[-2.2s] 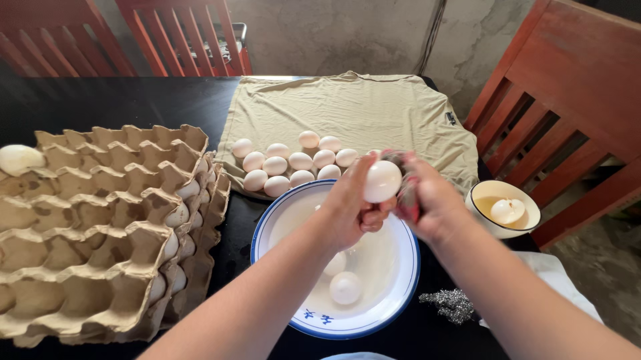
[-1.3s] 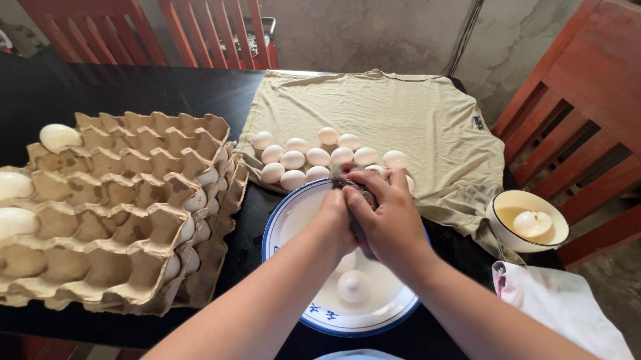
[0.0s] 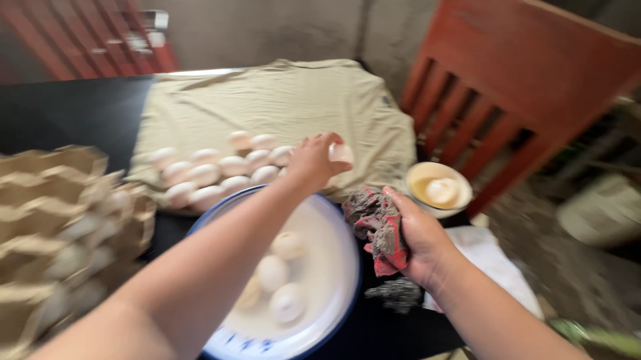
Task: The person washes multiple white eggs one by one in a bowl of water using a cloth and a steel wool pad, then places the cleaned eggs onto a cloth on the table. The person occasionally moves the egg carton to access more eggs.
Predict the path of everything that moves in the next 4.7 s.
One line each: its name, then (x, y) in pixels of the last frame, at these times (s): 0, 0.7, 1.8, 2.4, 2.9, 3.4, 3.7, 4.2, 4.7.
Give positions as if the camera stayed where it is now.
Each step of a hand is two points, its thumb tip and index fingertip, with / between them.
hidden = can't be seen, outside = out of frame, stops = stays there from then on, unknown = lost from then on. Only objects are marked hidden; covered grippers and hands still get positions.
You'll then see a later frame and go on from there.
grey and red cleaning rag: (379, 228) (421, 203) (275, 242) (314, 214) (314, 226) (270, 238) (273, 236) (310, 217) (306, 226)
white egg: hidden hidden hidden (270, 208) (281, 216) (281, 212) (282, 210) stops
left hand: (349, 169)/(339, 144) (313, 188)/(313, 191) (257, 194)/(281, 216) (258, 189)/(281, 203) (258, 195)/(287, 206) (259, 189)/(279, 215) (261, 188)/(277, 219) (272, 178)/(288, 210) (271, 187)/(291, 202)
right hand: (389, 189)/(368, 196) (433, 171)/(408, 181) (269, 196)/(271, 200) (301, 181)/(298, 199) (293, 190)/(282, 212) (257, 192)/(267, 180) (271, 176)/(278, 179) (294, 176)/(289, 181) (287, 197)/(273, 205)

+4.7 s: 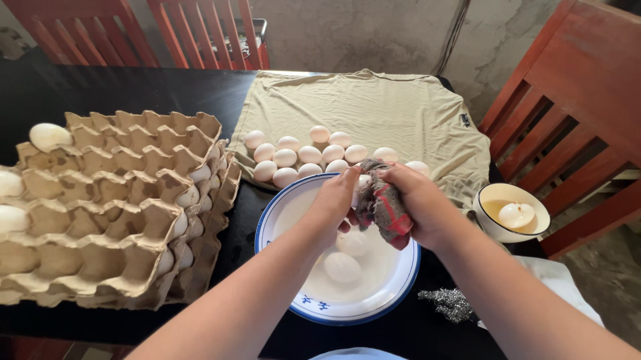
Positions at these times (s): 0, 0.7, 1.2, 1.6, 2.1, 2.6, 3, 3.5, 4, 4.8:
grey and red cleaning rag: (386, 203) (372, 177) (345, 189) (367, 182) (391, 194) (402, 198) (378, 204) (415, 200) (405, 215) (432, 229)
white egg: (361, 190) (352, 199) (348, 187) (344, 177) (377, 198) (375, 188) (370, 191) (337, 165) (284, 117) hidden
left hand: (353, 169)/(366, 188) (330, 179)/(355, 190) (330, 177)/(354, 186) (336, 160)/(354, 177) (368, 178)/(373, 192) (363, 167)/(375, 189) (354, 177)/(372, 190) (333, 142)/(344, 177) (287, 125)/(284, 114) (303, 134)/(311, 128)
right hand: (375, 174)/(358, 182) (383, 138)/(366, 138) (337, 179)/(345, 149) (366, 168)/(365, 153) (380, 171)/(373, 163) (392, 168)/(393, 164) (373, 170)/(365, 173) (427, 166)/(407, 174) (426, 191)/(399, 197) (445, 203)/(411, 194)

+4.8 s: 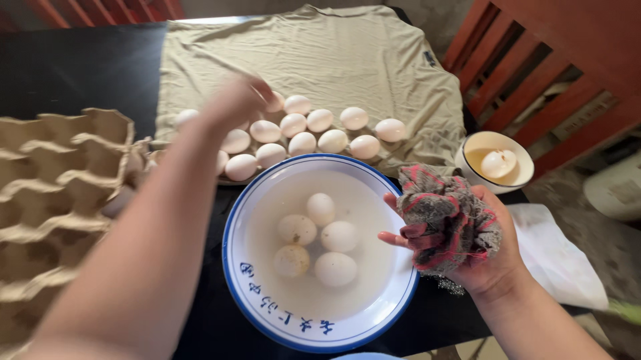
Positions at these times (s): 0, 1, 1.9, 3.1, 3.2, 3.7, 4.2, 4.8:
grey and red cleaning rag: (446, 222) (384, 224) (486, 212) (427, 212) (428, 213) (383, 213) (357, 227) (383, 203)
white egg: (296, 229) (349, 199) (302, 210) (311, 225) (307, 219) (346, 190) (354, 195) (364, 201)
left hand: (266, 110)/(273, 100) (340, 181)/(362, 203) (320, 226)/(314, 207) (330, 218)/(333, 212) (317, 194)/(325, 207) (336, 176)/(350, 191) (325, 180)/(343, 197) (357, 182)/(370, 197)
right hand: (460, 190)/(416, 180) (364, 183)/(350, 186) (493, 171)/(470, 172) (429, 168)/(404, 176) (427, 170)/(402, 182) (354, 178)/(351, 184) (340, 178)/(343, 176) (368, 167)/(364, 173)

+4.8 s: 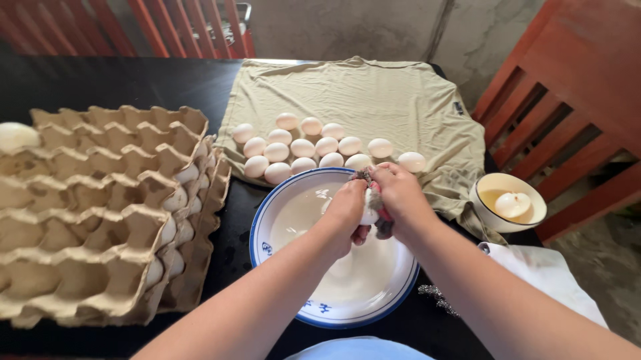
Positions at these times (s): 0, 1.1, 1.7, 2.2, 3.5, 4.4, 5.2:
grey and red cleaning rag: (379, 203) (386, 198) (387, 212) (389, 217) (368, 209) (381, 199) (398, 206)
white egg: (368, 207) (348, 198) (308, 218) (314, 213) (347, 196) (356, 188) (320, 192)
left hand: (359, 184)/(369, 199) (345, 172)/(352, 181) (326, 209)/(323, 207) (321, 193)/(326, 202) (340, 172)/(349, 175) (349, 166)/(361, 177) (316, 167)/(326, 180)
right hand: (368, 171)/(366, 178) (374, 164)/(371, 166) (390, 170)/(377, 177) (389, 180)/(375, 184) (364, 189)/(360, 189) (355, 162)/(353, 168) (395, 167)/(387, 173)

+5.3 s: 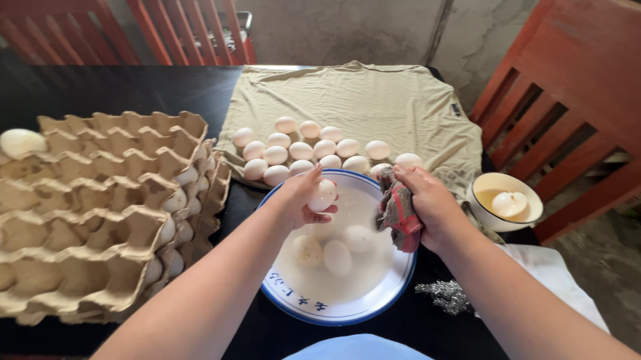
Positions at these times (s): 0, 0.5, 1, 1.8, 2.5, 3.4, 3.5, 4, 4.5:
grey and red cleaning rag: (399, 209) (403, 224) (364, 206) (387, 170) (378, 179) (357, 203) (366, 196) (379, 177) (384, 181)
white egg: (320, 195) (341, 208) (347, 188) (350, 185) (352, 189) (362, 168) (363, 166) (369, 153) (360, 176)
left hand: (322, 166)/(333, 184) (351, 214)/(354, 198) (345, 174)/(359, 176) (354, 161)/(363, 176) (354, 163)/(360, 189) (346, 165)/(360, 172) (358, 162)/(368, 169) (372, 154)/(362, 138) (366, 187)/(359, 160)
right hand: (399, 171)/(389, 177) (404, 181)/(394, 191) (356, 172)/(358, 165) (391, 136)/(387, 135) (372, 145)/(367, 151) (367, 162)/(361, 155) (369, 161)/(362, 150) (387, 147)/(371, 139) (379, 156)/(373, 145)

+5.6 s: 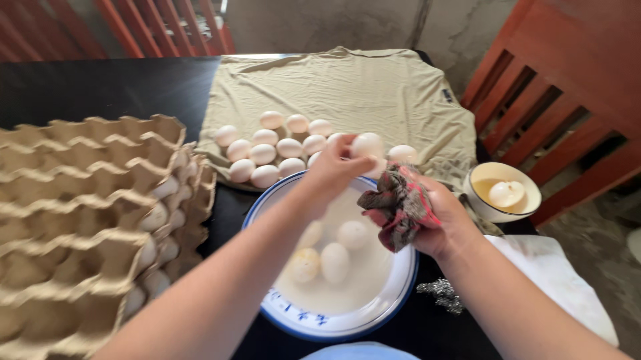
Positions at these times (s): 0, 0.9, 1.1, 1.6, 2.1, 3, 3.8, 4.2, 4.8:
grey and red cleaning rag: (399, 206) (433, 199) (443, 203) (454, 222) (413, 218) (387, 202) (359, 206) (337, 222) (333, 178)
white egg: (367, 149) (353, 119) (356, 120) stops
white egg: (309, 233) (309, 233) (309, 233) (309, 233) (310, 239) (324, 242) (339, 196) hidden hidden
left hand: (373, 161)/(360, 139) (352, 134)/(356, 119) (353, 137)/(359, 118) (351, 116)/(356, 116) (305, 260)/(321, 232) (332, 253)/(333, 229) (322, 170)/(338, 178) (326, 181)/(342, 190) (323, 167)/(345, 173)
right hand: (406, 171)/(390, 181) (459, 174)/(429, 176) (472, 179)/(441, 181) (483, 199)/(452, 200) (433, 184)/(404, 190) (398, 174)/(381, 171) (341, 168)/(333, 174) (328, 168)/(336, 157) (338, 164)/(343, 154)

